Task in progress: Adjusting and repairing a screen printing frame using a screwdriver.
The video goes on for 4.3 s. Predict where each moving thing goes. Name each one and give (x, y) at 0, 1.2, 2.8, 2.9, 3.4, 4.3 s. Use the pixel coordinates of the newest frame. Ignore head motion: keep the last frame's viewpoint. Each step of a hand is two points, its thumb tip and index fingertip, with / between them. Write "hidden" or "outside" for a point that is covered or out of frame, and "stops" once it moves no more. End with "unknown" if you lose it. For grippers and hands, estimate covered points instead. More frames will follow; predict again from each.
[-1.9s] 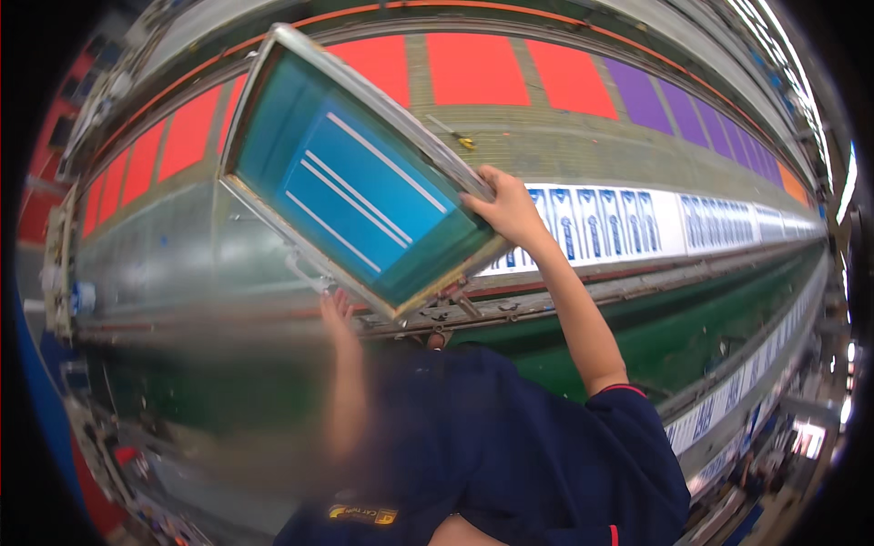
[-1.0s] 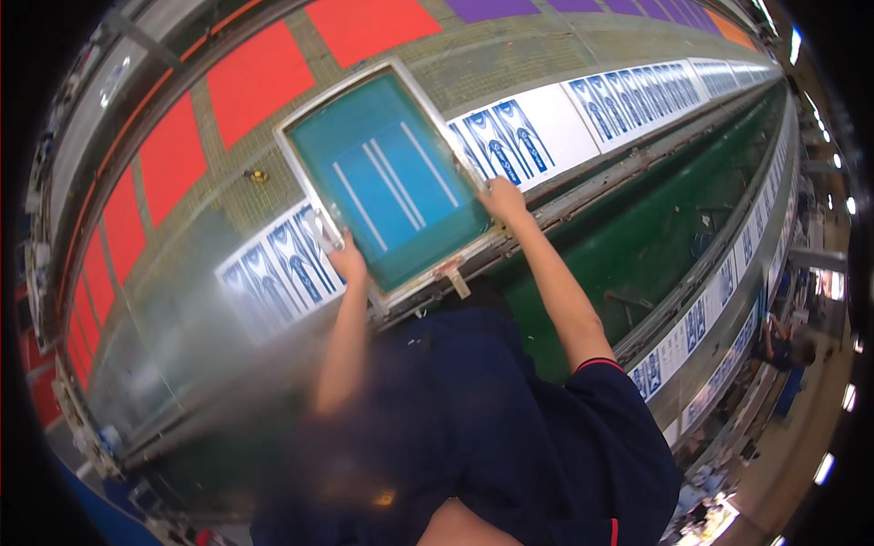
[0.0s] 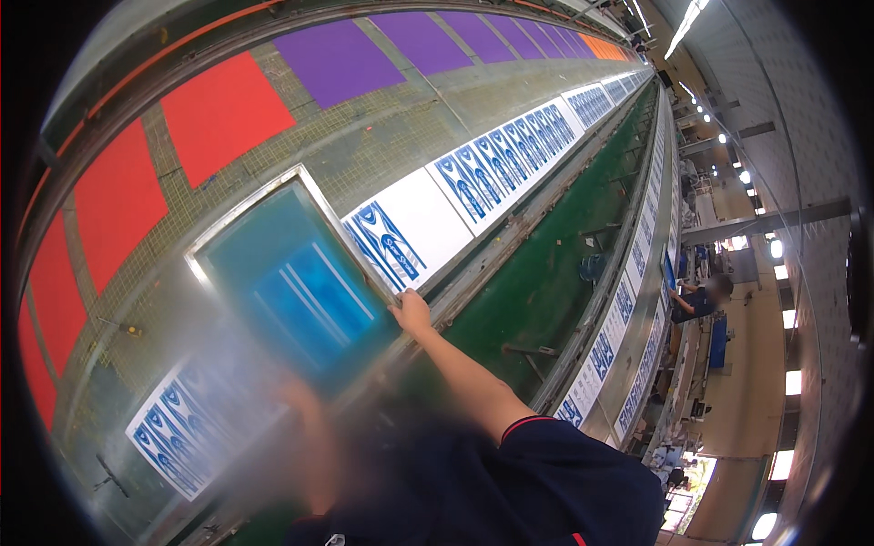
screen printing frame with blue mesh: (298, 280) (310, 303) (322, 283) (307, 295) (313, 290) (287, 321)
yellow and black screwdriver: (124, 326) (124, 326) (124, 326) (124, 326) (124, 326) (182, 414)
right hand: (389, 307)/(397, 298) (362, 272)/(366, 261) (407, 349)/(401, 342) (407, 357)/(400, 351) (238, 336)/(229, 334) (231, 403)/(218, 391)

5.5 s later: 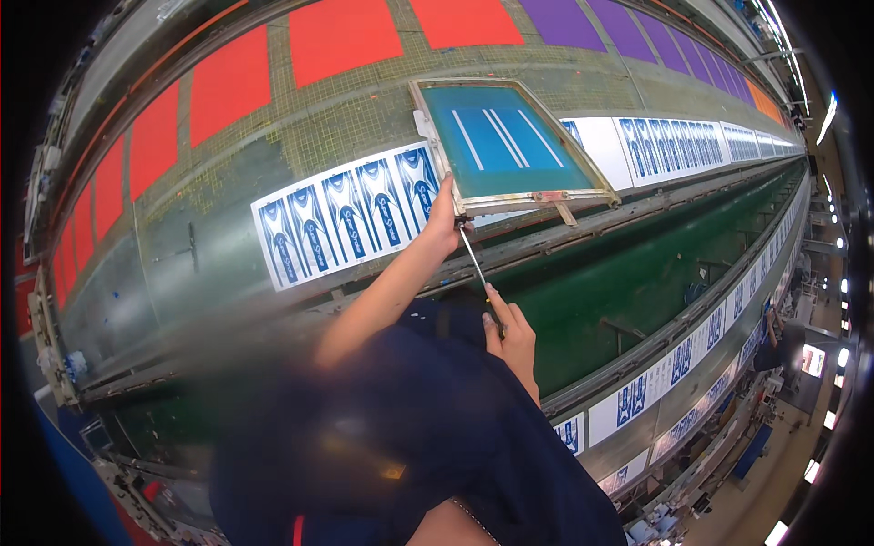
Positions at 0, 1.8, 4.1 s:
screen printing frame with blue mesh: (503, 139) (500, 143) (487, 147)
yellow and black screwdriver: (483, 280) (480, 285) (605, 266)
left hand: (448, 172)/(469, 187) (446, 175)/(468, 188) (409, 179)/(421, 192)
right hand: (489, 318)/(491, 283) (489, 319)/(490, 285) (591, 290)/(600, 269)

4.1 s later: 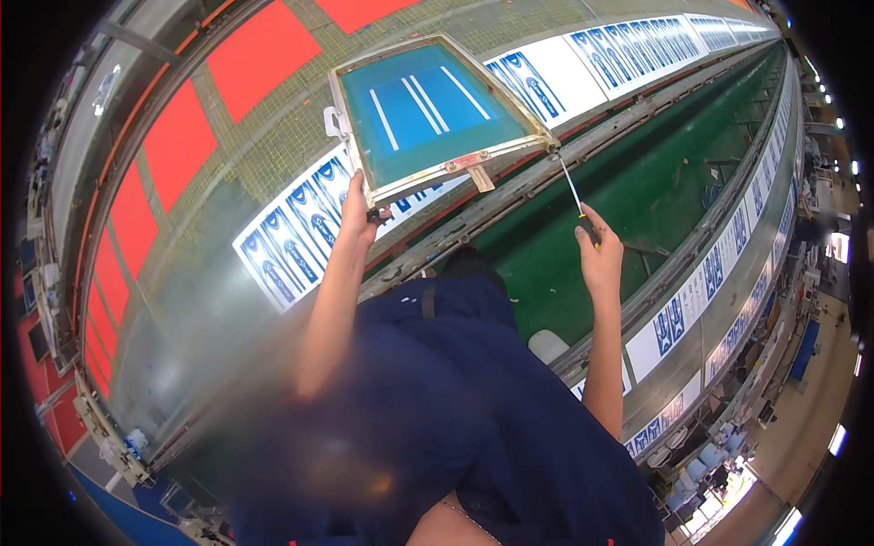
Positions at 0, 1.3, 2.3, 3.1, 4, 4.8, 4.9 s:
screen printing frame with blue mesh: (427, 109) (412, 118) (407, 165) (389, 158) (381, 161) stops
yellow and black screwdriver: (579, 203) (590, 177) (575, 181) (552, 196) (549, 182) (545, 195) (549, 196)
left hand: (358, 170)/(377, 177) (357, 195)/(378, 199) (506, 132)/(497, 131) (506, 140)/(485, 165) (496, 132)/(480, 161) (493, 146)/(474, 171) (497, 150)/(476, 171)
right hand: (579, 230)/(584, 204) (602, 194)/(598, 182) (596, 193)/(586, 184) (562, 198)/(547, 206) (560, 200)/(561, 185) (559, 198)/(551, 212) (564, 206)/(558, 216)

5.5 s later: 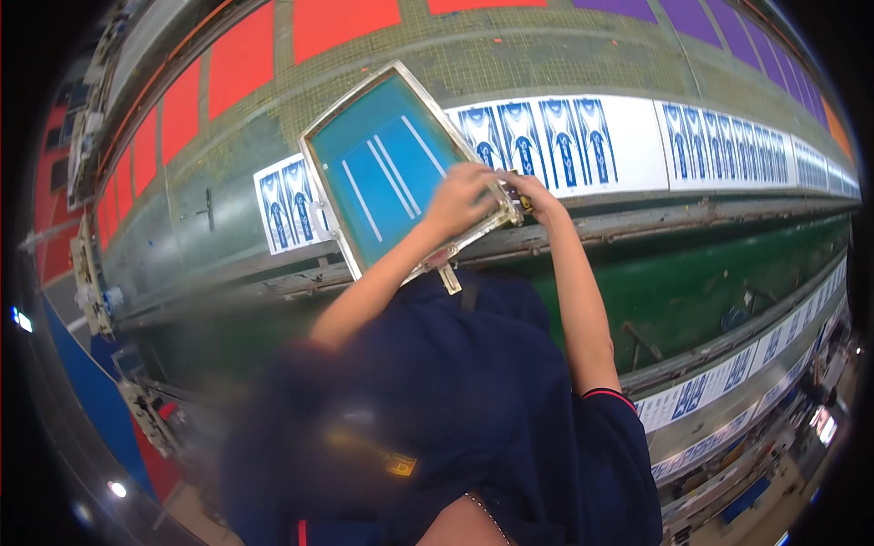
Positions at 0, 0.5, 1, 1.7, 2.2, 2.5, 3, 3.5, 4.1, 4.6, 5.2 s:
screen printing frame with blue mesh: (393, 171) (408, 173) (479, 152) (490, 150) (505, 149) (504, 152) (510, 157) stops
yellow and black screwdriver: (520, 199) (519, 171) (572, 201) (567, 197) (585, 202) (585, 204) (589, 218) (588, 219) (588, 223) (588, 219) (590, 213)
left hand: (485, 197)/(482, 186) (322, 189)/(317, 195) (394, 150)/(404, 168) (403, 156)/(416, 172) (420, 152)/(432, 172) (421, 153)/(432, 174) (443, 138)/(443, 114) (461, 144)/(469, 113) stops
right hand: (498, 175)/(493, 186) (494, 187)/(519, 187) (558, 212)/(572, 213) (563, 215)/(575, 216) (572, 210)/(585, 218) (571, 209)/(585, 221) (581, 223)/(591, 226) (581, 225)/(591, 232) (580, 226)/(591, 234) (579, 220)/(591, 230) (581, 213)/(591, 219)

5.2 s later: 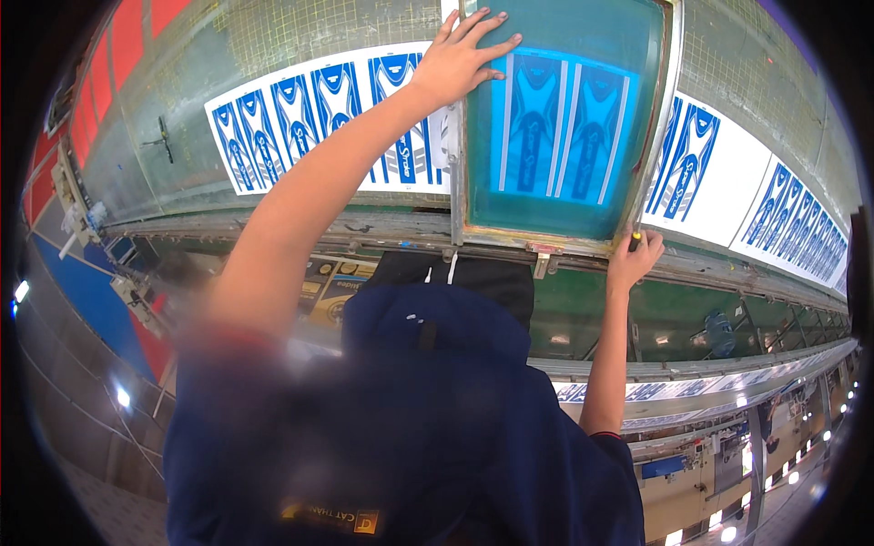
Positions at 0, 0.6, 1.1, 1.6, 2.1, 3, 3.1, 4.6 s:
yellow and black screwdriver: (636, 227) (612, 111) (600, 105) (603, 97) (578, 197) (505, 206) (498, 205) (518, 206)
left hand: (499, 77)/(520, 35) (495, 82)/(517, 48) (491, 82)/(514, 49) (494, 74)/(519, 42) (494, 169)/(493, 126) (494, 193)/(492, 147) (495, 193)/(493, 147) (473, 134)/(476, 110)
right hand: (627, 222)/(634, 233) (626, 131)/(633, 135) (613, 126)/(619, 132) (618, 117)/(625, 122) (590, 212)/(597, 206) (525, 220)/(531, 212) (516, 219)/(522, 211) (524, 219)/(529, 217)

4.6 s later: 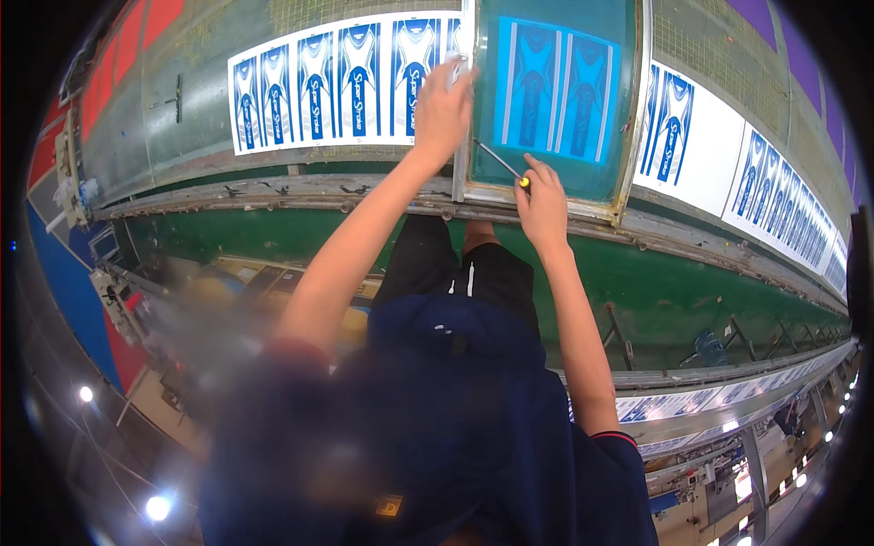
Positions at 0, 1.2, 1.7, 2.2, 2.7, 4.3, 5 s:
yellow and black screwdriver: (512, 171) (529, 60) (513, 67) (514, 68) (514, 68) (537, 167) (575, 172)
left hand: (472, 93)/(476, 72) (481, 54)/(495, 26) (478, 63)/(504, 36) (479, 67)/(505, 38) (480, 68)/(505, 37) (488, 158)/(497, 90) (524, 162)/(550, 138)
right hand: (519, 183)/(524, 182) (543, 71)/(531, 41) (533, 74)/(519, 44) (531, 76)/(518, 46) (531, 75)/(518, 45) (541, 187)/(553, 167) (581, 195)/(582, 161)

